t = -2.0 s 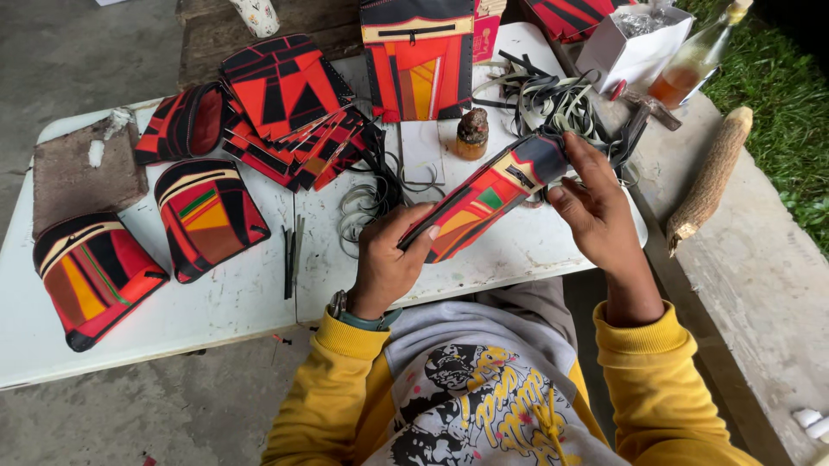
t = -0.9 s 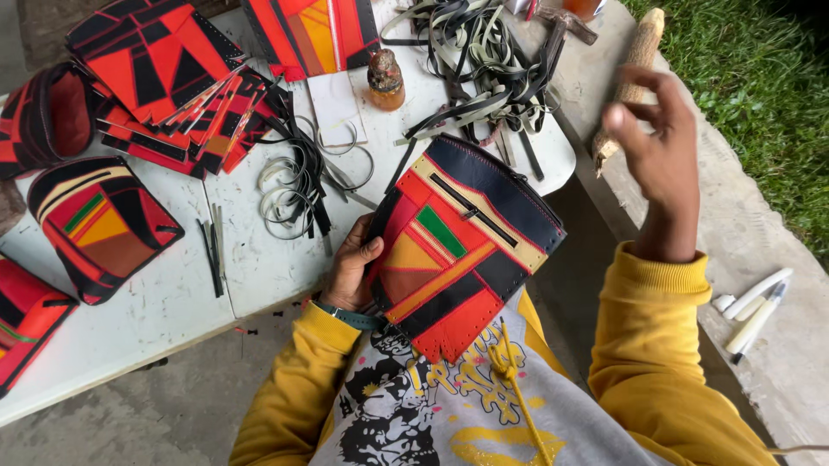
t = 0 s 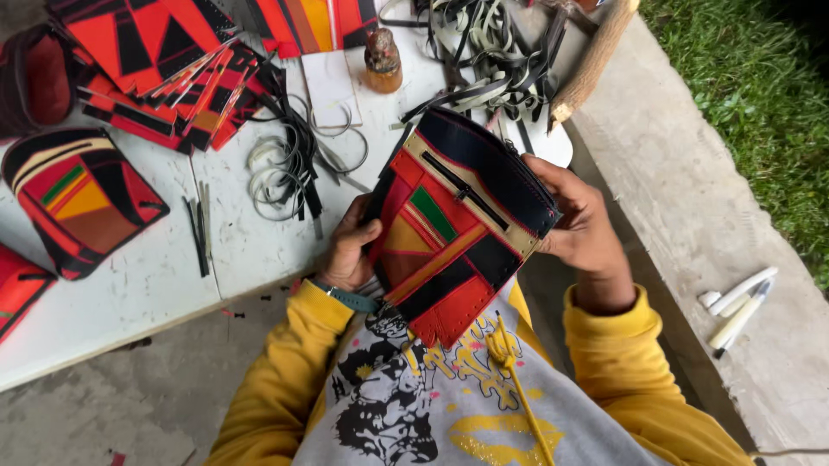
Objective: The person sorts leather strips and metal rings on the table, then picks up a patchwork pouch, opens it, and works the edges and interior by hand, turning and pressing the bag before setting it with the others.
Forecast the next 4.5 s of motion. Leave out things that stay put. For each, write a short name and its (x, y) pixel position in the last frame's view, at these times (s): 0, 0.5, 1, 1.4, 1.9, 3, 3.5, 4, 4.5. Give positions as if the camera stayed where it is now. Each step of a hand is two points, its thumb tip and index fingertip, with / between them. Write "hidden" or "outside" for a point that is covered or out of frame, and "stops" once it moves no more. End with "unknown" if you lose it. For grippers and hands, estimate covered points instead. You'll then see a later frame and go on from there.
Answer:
red and black patchwork leather pouch: (456, 223) (449, 250) (461, 262) (459, 251) (458, 228) (477, 207) (431, 93) (461, 162) (515, 94)
left hand: (377, 226)/(383, 198) (412, 245)/(408, 208) (477, 216)/(487, 175) (475, 208)/(481, 159) (432, 170)/(426, 161) (488, 167)/(444, 144) (329, 19)/(338, 3) (385, 107)/(378, 90) (435, 153)/(415, 147)
right hand: (525, 226)/(528, 153) (498, 246)/(487, 203) (506, 217)/(503, 173) (503, 206)/(501, 159) (469, 175)/(447, 152) (490, 135)/(495, 108) (612, 55)/outside (592, 127)/(552, 90) (572, 145)/(552, 80)

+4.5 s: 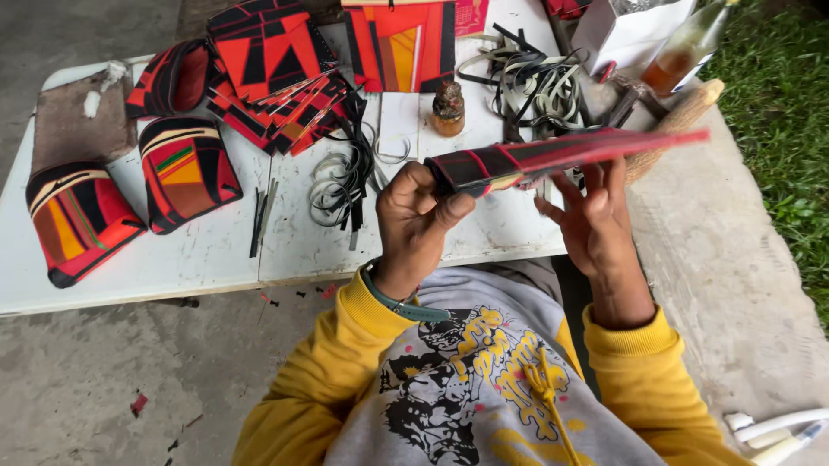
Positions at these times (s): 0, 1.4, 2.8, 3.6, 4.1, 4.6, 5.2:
red and black patchwork leather pouch: (544, 158) (517, 283) (509, 259) (504, 143) (523, 150) (509, 184) (514, 185)
left hand: (460, 194)/(445, 186) (538, 230)/(521, 221) (506, 229)/(495, 222) (458, 175)/(461, 156) (522, 233)/(524, 217) (504, 236)/(462, 168) (513, 230)/(479, 171)
right hand: (601, 217)/(601, 153) (563, 227)/(561, 231) (542, 206)/(533, 209) (576, 214)/(585, 158) (531, 206)/(529, 174) (527, 227)/(520, 191) (521, 209)/(521, 212)

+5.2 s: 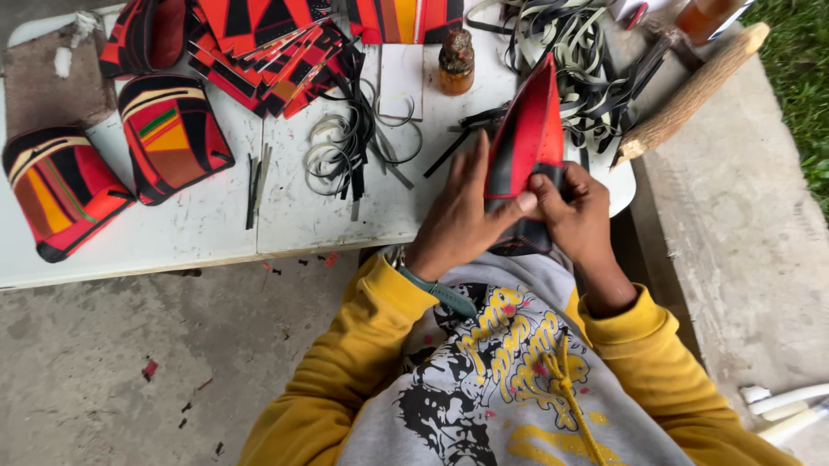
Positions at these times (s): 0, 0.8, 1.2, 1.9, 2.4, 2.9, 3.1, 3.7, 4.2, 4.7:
red and black patchwork leather pouch: (528, 149) (512, 181) (500, 191) (492, 207) (501, 215) (501, 222) (500, 225) (500, 235) (492, 215) (489, 220)
left hand: (526, 199)/(491, 133) (517, 134)/(509, 104) (513, 143)/(492, 105) (508, 145)/(495, 95) (510, 163)/(508, 96) (517, 165)/(516, 112) (516, 165)/(512, 118) (518, 166)/(526, 148) (498, 142)/(493, 120) (501, 134)/(491, 131)
right hand: (535, 176)/(534, 178) (529, 165)/(525, 157) (500, 191)/(515, 186) (598, 163)/(586, 147) (587, 166)/(580, 148) (535, 172)/(523, 140) (531, 174)/(528, 140) (528, 176)/(546, 170) (520, 162)/(526, 128) (525, 148)/(523, 139)

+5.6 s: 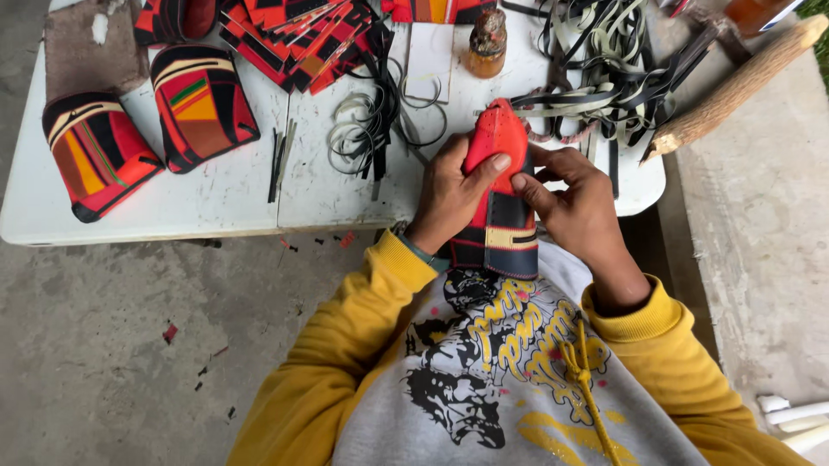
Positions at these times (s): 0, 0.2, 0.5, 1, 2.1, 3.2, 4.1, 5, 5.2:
red and black patchwork leather pouch: (497, 194) (501, 196) (518, 171) (582, 82) (493, 196) (494, 243) (518, 212) (533, 173) (540, 175)
left hand: (502, 162)/(495, 139) (492, 181)/(488, 147) (481, 197)/(485, 159) (459, 148)/(479, 125) (500, 163)/(528, 140) (484, 185)/(520, 166) (429, 186)/(478, 176) (562, 110)/(554, 102) (585, 114)/(577, 115)
right hand: (517, 184)/(527, 153) (517, 185)/(526, 158) (532, 199)/(543, 166) (611, 156)/(635, 114) (632, 200)/(641, 136) (578, 176)/(582, 111) (630, 149)/(656, 108) (594, 141)/(572, 115) (599, 133)/(579, 113)

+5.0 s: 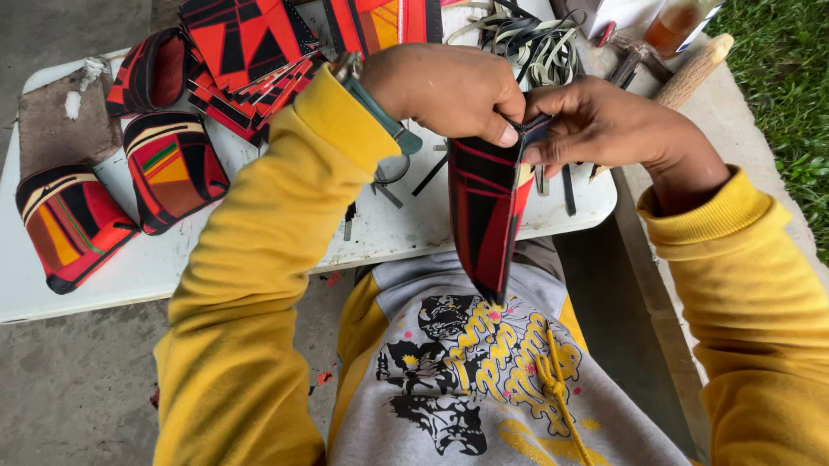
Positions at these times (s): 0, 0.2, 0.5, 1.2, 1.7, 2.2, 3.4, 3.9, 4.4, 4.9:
red and black patchwork leather pouch: (490, 201) (494, 202) (495, 215) (496, 198) (498, 184) (501, 179) (487, 179) (482, 192) (474, 220) (468, 218)
left hand: (505, 142)/(498, 135) (522, 145)/(517, 146) (505, 154)/(497, 150) (510, 138)/(500, 133) (507, 129)/(488, 128) (500, 124)/(480, 125) (473, 234)/(455, 193) (472, 143)/(481, 113) (475, 184)/(486, 138) (466, 179)/(467, 147)
right hand: (540, 166)/(518, 144) (542, 159)/(522, 142) (550, 165)/(535, 159) (545, 153)/(539, 150) (539, 141)/(539, 138) (529, 140)/(527, 129) (494, 240)/(534, 167) (485, 252)/(529, 172) (490, 275)/(522, 192) (489, 285)/(523, 197)

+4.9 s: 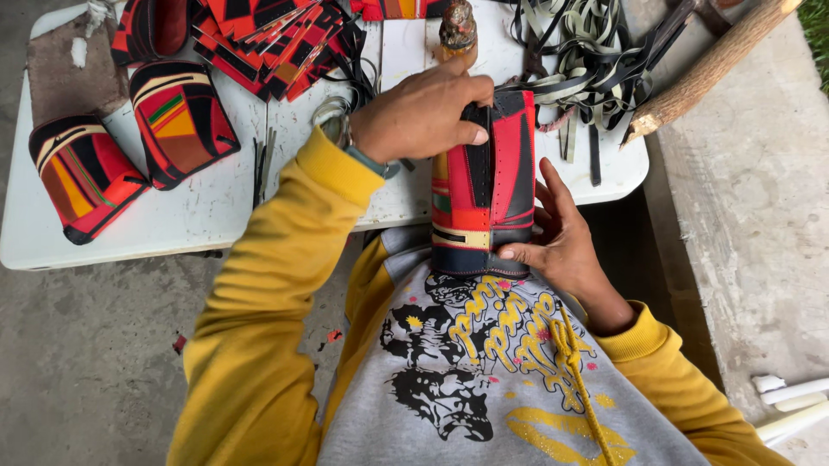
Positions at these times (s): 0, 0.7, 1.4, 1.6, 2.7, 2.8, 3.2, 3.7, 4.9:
red and black patchwork leather pouch: (483, 184) (495, 168) (492, 178) (489, 176) (489, 172) (488, 172) (482, 176) stops
left hand: (483, 142)/(486, 106) (499, 220)/(451, 158) (488, 208)/(469, 166) (487, 205)/(469, 165) (492, 200)/(464, 164) (493, 199)/(463, 164) (488, 207)/(463, 165) (497, 207)/(449, 151) (490, 195)/(468, 157)
right hand: (501, 255)/(545, 163) (517, 205)/(524, 156) (522, 198)/(504, 186) (517, 199)/(502, 185) (507, 203)/(501, 185) (506, 203)/(501, 186) (501, 202)/(498, 180) (510, 181)/(505, 158) (499, 181)/(498, 167)

